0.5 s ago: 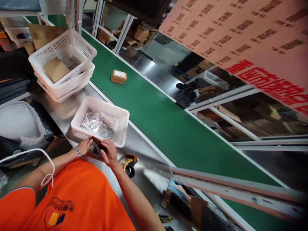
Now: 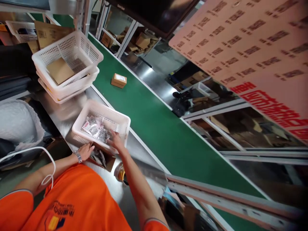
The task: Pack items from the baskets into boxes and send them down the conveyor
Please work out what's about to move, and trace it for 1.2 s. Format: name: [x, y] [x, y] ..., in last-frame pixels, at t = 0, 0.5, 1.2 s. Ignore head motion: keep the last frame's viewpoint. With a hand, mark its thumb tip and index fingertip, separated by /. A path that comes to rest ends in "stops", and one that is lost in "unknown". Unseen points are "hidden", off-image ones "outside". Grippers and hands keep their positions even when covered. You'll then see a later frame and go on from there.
left hand: [93, 146]/[92, 145] [96, 152]/[95, 146] [93, 159]/[94, 145]
right hand: [107, 140]/[109, 130] [114, 139]/[111, 134] [98, 134]/[94, 131]

